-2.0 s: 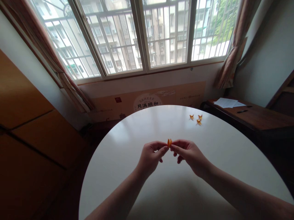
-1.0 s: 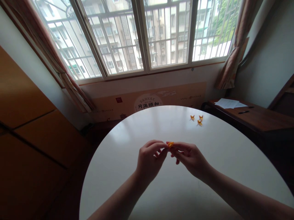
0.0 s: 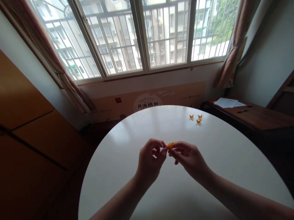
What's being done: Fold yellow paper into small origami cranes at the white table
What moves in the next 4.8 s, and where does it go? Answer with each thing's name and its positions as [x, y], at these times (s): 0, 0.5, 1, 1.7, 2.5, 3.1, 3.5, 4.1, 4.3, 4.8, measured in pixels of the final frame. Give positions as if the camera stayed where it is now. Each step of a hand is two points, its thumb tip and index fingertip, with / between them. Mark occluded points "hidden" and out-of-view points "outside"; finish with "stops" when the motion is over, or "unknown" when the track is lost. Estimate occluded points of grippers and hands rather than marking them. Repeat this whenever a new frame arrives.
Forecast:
left hand: [166, 149]/[163, 150] [169, 148]/[163, 149] [170, 148]/[163, 148] [169, 147]/[164, 149] [167, 149]/[171, 144] [167, 148]/[170, 146] [167, 148]/[169, 146] [169, 150]/[169, 150] [169, 149]/[169, 151] [168, 149]/[169, 153]

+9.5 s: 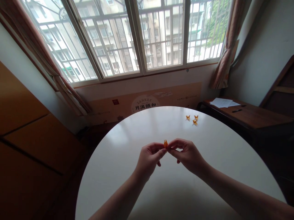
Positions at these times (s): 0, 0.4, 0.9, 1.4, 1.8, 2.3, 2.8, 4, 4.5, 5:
left hand: [169, 150]/[168, 147] [166, 150]/[163, 147] [165, 150]/[163, 150] [165, 149]/[162, 147] [163, 149]/[164, 147] [163, 151]/[166, 152] [166, 152]/[167, 153] [166, 150]/[167, 152] [166, 150]/[165, 151] [168, 148]/[169, 151]
right hand: [166, 149]/[167, 150] [166, 150]/[172, 149] [167, 150]/[167, 146] [166, 149]/[169, 148] [168, 150]/[170, 150] [169, 149]/[170, 149] [167, 148]/[170, 146] [167, 149]/[169, 146] [166, 149]/[167, 147] [168, 148]/[170, 134]

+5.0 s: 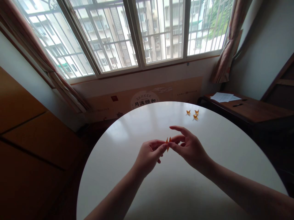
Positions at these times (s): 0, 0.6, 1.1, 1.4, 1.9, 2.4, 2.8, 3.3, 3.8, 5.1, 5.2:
yellow origami paper crane: [168, 144] [167, 144] [166, 142] [166, 142] [167, 144] [164, 141] [164, 141] [163, 140] [164, 143] [168, 147] [168, 147]
left hand: [168, 143]/[169, 146] [169, 145]/[167, 150] [168, 144]/[166, 146] [167, 143]/[167, 145] [167, 144]/[167, 148] [166, 141]/[166, 145] [166, 141]/[167, 145] [165, 140]/[165, 144] [164, 142]/[165, 144] [166, 150]/[166, 150] [166, 152]/[166, 152]
right hand: [168, 143]/[170, 129] [168, 143]/[168, 131] [166, 145]/[166, 147] [166, 145]/[166, 147] [167, 145]/[167, 148] [166, 144]/[165, 145] [167, 144]/[165, 143] [166, 143]/[164, 145] [164, 145]/[163, 148] [167, 151]/[167, 153] [167, 153]/[167, 154]

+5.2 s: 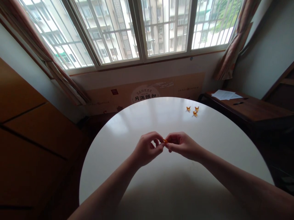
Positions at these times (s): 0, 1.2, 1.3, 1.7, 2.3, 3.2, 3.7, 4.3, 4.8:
left hand: [163, 145]/[164, 145] [166, 139]/[165, 142] [166, 141]/[165, 143] [165, 143]/[164, 145] [163, 152]/[165, 151] [166, 150]/[165, 150] [158, 144]/[157, 145] [167, 142]/[165, 144] [167, 143]/[166, 144]
right hand: [164, 146]/[164, 148] [165, 141]/[167, 146] [164, 143]/[166, 147] [165, 146]/[165, 145] [168, 152]/[167, 155] [167, 151]/[166, 151] [171, 149]/[170, 149] [166, 142]/[167, 145] [166, 143]/[170, 147]

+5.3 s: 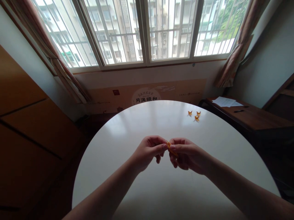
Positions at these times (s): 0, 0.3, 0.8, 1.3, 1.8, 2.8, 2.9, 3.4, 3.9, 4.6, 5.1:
yellow origami paper crane: [169, 146] [168, 147] [168, 147] [167, 144] [170, 143] [171, 139] [170, 140] [166, 145] [171, 136] [169, 140] [168, 141]
left hand: [169, 145]/[168, 148] [169, 146]/[167, 148] [164, 150]/[165, 150] [163, 148]/[164, 150] [165, 149]/[167, 150] [169, 143]/[168, 143] [170, 143]/[168, 143] [164, 142]/[164, 145] [158, 133]/[159, 137] [166, 144]/[166, 140] [166, 141]/[166, 142]
right hand: [169, 147]/[172, 152] [169, 148]/[171, 152] [167, 150]/[169, 154] [166, 147]/[165, 149] [169, 148]/[168, 147] [171, 141]/[169, 139] [170, 142]/[169, 138] [167, 145]/[167, 144] [170, 139]/[172, 142] [168, 147]/[172, 145] [169, 147]/[171, 145]

